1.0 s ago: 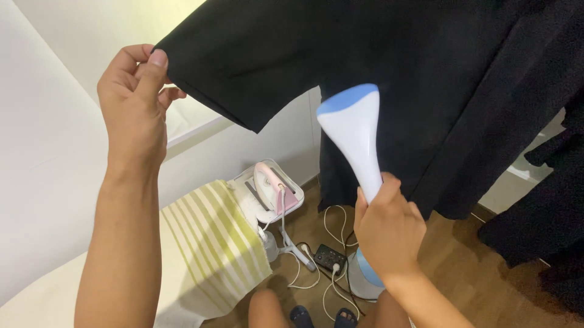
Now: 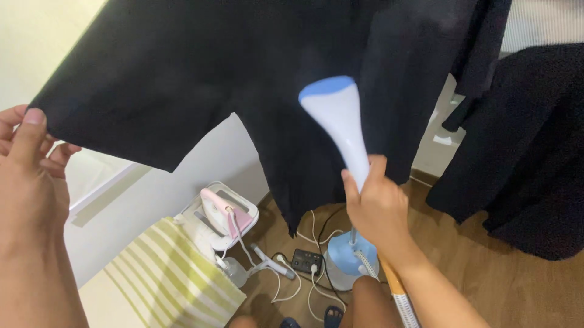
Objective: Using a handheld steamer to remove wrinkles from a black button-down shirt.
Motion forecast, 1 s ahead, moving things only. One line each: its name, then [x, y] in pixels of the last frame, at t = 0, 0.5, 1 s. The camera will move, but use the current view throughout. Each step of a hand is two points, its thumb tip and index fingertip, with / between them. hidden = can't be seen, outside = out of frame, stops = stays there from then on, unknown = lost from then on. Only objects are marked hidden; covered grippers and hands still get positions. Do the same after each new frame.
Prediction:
white and blue steamer wand: [344, 132] [333, 180] [342, 81]
black button-down shirt: [283, 64] [281, 78] [270, 82]
left hand: [35, 118]/[33, 111] [28, 123]/[36, 123] [18, 138]/[31, 146]
right hand: [347, 174]/[369, 163] [340, 216]/[356, 209] [343, 133]/[365, 121]

